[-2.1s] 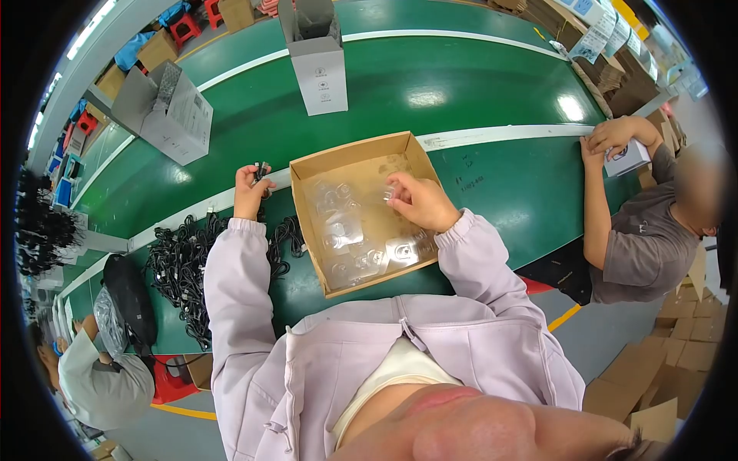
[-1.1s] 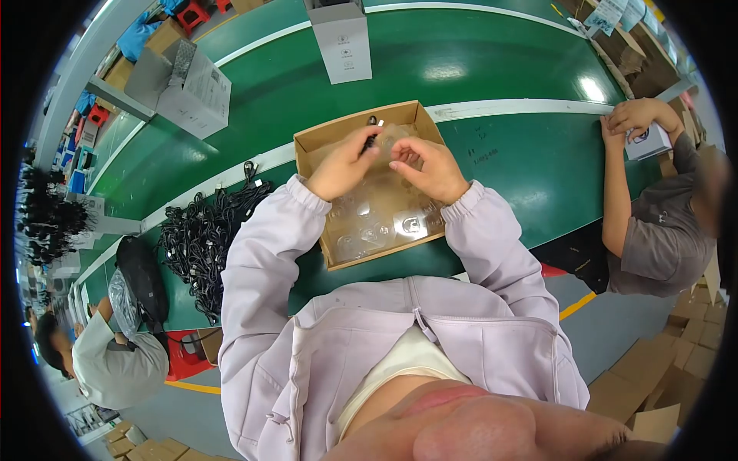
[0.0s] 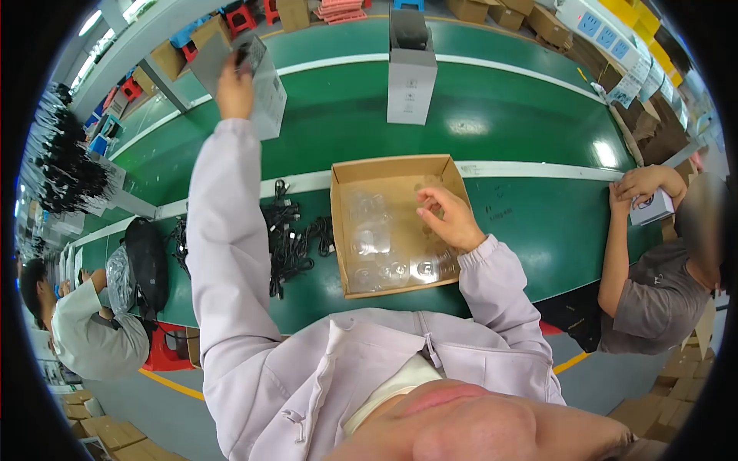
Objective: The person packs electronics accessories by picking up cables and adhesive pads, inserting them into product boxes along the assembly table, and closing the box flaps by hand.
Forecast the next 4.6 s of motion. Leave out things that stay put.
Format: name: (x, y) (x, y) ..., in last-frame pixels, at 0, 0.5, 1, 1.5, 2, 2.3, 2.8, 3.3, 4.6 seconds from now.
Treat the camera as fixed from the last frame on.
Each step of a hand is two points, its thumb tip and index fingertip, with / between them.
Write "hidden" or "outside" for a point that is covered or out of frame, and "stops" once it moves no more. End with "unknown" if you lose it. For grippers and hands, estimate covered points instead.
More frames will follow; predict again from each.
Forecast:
coiled black cable: (242, 56) (246, 58) (253, 55) (261, 50) (281, 47) (285, 44) (278, 48) hidden hidden
left hand: (247, 66)/(237, 56) (249, 63)/(237, 56) (258, 59)/(249, 56) (265, 54)/(258, 53) (280, 53)/(275, 47) (287, 50)/(282, 43) (271, 53)/(270, 47) (299, 79)/(294, 71) (334, 151)/(350, 157)
right hand: (422, 212)/(421, 194) (421, 215)/(419, 200) (421, 213)/(420, 202) (415, 220)/(414, 209) unknown

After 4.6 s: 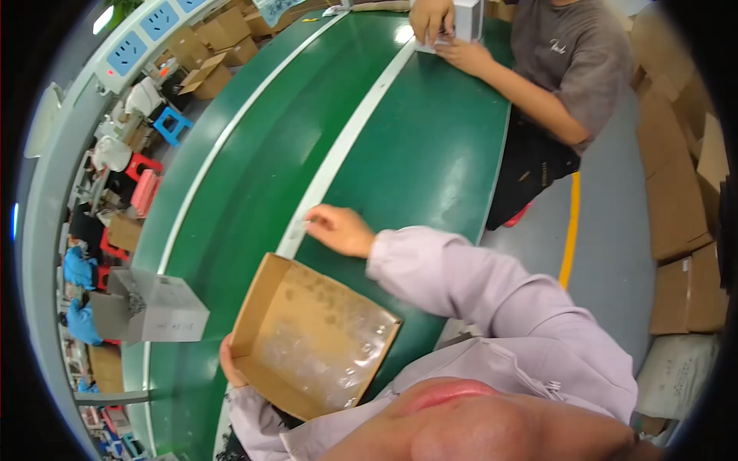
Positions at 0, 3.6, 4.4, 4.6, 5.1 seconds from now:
shallow brown cardboard tray: (314, 337) (308, 338) (308, 357) (307, 359) (294, 359)
left hand: (220, 346)/(234, 330) (217, 356)/(226, 340) (216, 363)/(225, 347) (215, 365)/(225, 349) (215, 366)/(226, 355)
right hand: (304, 229)/(303, 219) (288, 287)/(272, 263) unknown

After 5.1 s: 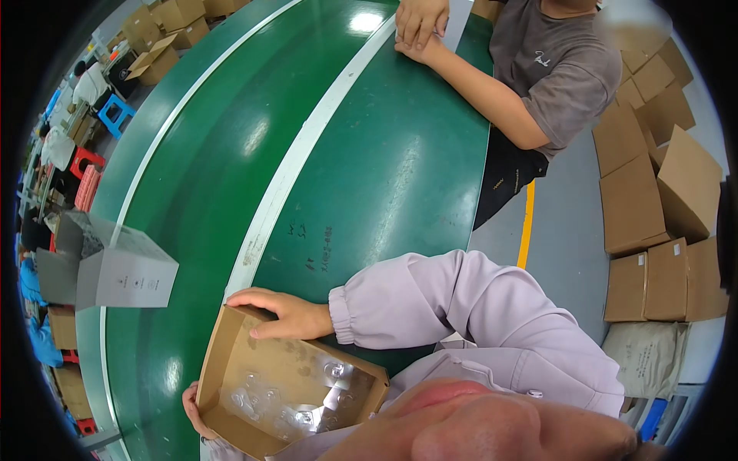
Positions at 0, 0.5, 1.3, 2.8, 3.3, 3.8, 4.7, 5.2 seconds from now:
shallow brown cardboard tray: (288, 386) (284, 386) (286, 380) (292, 392) (291, 392) (289, 394) (300, 454) (300, 454)
left hand: (186, 404)/(195, 386) (188, 399)/(198, 383) (187, 399)/(196, 385) (186, 402)/(194, 389) (184, 402)/(196, 388) (186, 401)/(196, 386) outside outside
right hand: (256, 335)/(230, 305) (252, 332)/(230, 308) (393, 154)/(375, 141) (264, 337)/(241, 313) (263, 336)/(242, 313) (261, 333)/(241, 312) (500, 201)/(480, 185) (608, 258)/(609, 233)

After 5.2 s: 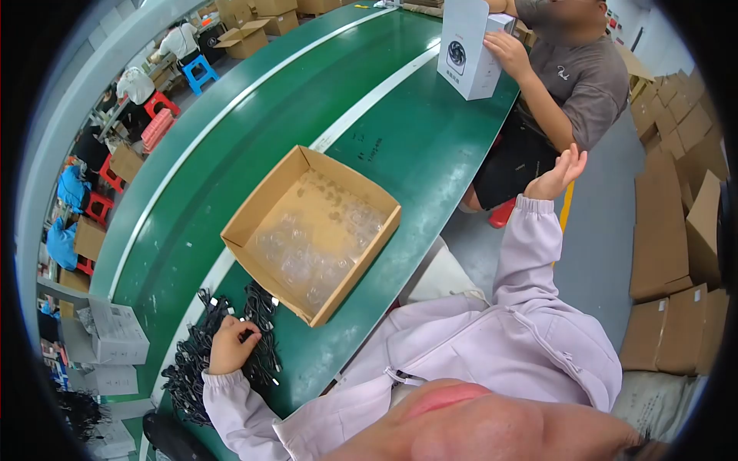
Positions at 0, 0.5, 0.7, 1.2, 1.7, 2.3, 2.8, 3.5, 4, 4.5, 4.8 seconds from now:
coiled black cable: hidden hidden hidden hidden (237, 327) (218, 322) (220, 318) (213, 322) (296, 155) (299, 175) (295, 177)
clear adhesive pad: hidden hidden hidden hidden hidden hidden hidden (321, 240) (323, 141) (303, 175) (297, 180)
left hand: (260, 342)/(254, 333) (246, 331)/(231, 308) (248, 331)/(234, 310) (252, 332)/(241, 319) (246, 331)/(234, 330) (227, 324)/(217, 336) (234, 328)/(226, 340) (223, 323)/(220, 337) (294, 158)/(288, 163) (295, 179)/(299, 171) (295, 186)/(295, 174)
right hand: (563, 149)/(569, 143) (313, 252)/(286, 230) (325, 251)/(304, 229) (342, 287)/(322, 279) (360, 274)/(344, 268) (344, 286)/(315, 283) (359, 307)/(340, 312) (345, 247)/(325, 246) (328, 137)/(321, 131) (308, 162)/(299, 159) (302, 174)/(300, 174)

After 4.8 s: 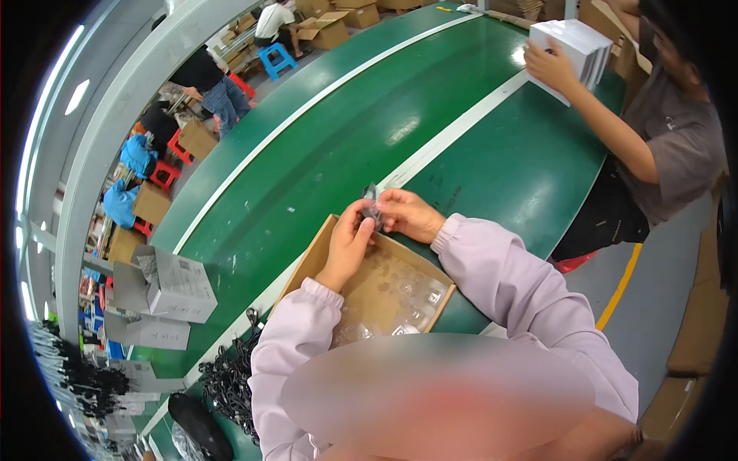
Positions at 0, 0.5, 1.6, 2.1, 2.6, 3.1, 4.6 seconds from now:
coiled black cable: (371, 206) (367, 203) (368, 201) (182, 226) (132, 263) (141, 242) (175, 236)
left hand: (369, 217)/(372, 203) (369, 214)/(358, 190) (370, 204)/(368, 192) (192, 230)/(189, 221) (140, 265)/(125, 264) (149, 245)/(142, 244) (178, 248)/(167, 237)
right hand: (379, 204)/(377, 202) (377, 199)/(376, 214) (379, 194)/(373, 189) (377, 198)/(370, 205) (378, 196)/(371, 210) (375, 197)/(366, 209) (369, 213)/(363, 222)

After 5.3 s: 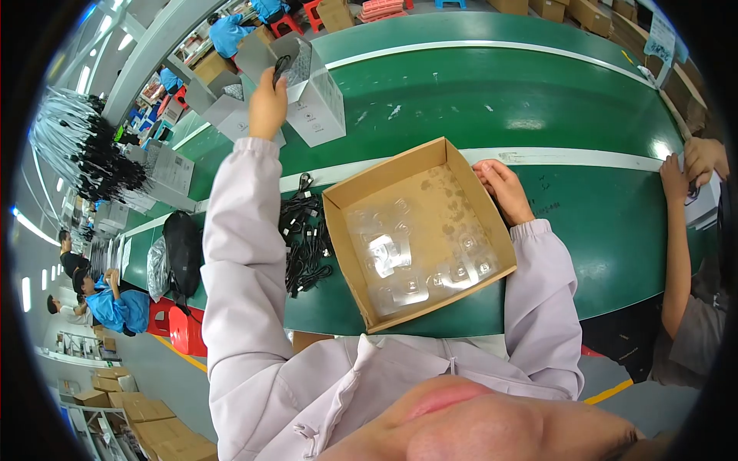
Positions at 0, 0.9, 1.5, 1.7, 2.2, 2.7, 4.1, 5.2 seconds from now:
left hand: (278, 79)/(272, 74) (328, 84)/(311, 75) (327, 116)/(312, 84) (296, 166)/(290, 130) (304, 221)/(305, 201) (307, 224)/(305, 211) (291, 223)/(282, 220) (281, 221)/(275, 212)
right hand: (484, 165)/(473, 169) (474, 169)/(469, 178) (469, 191)/(464, 180) (469, 200)/(462, 187) (437, 284)/(428, 260) (431, 285)/(420, 267) (421, 278)/(407, 250) (413, 294)/(397, 275)

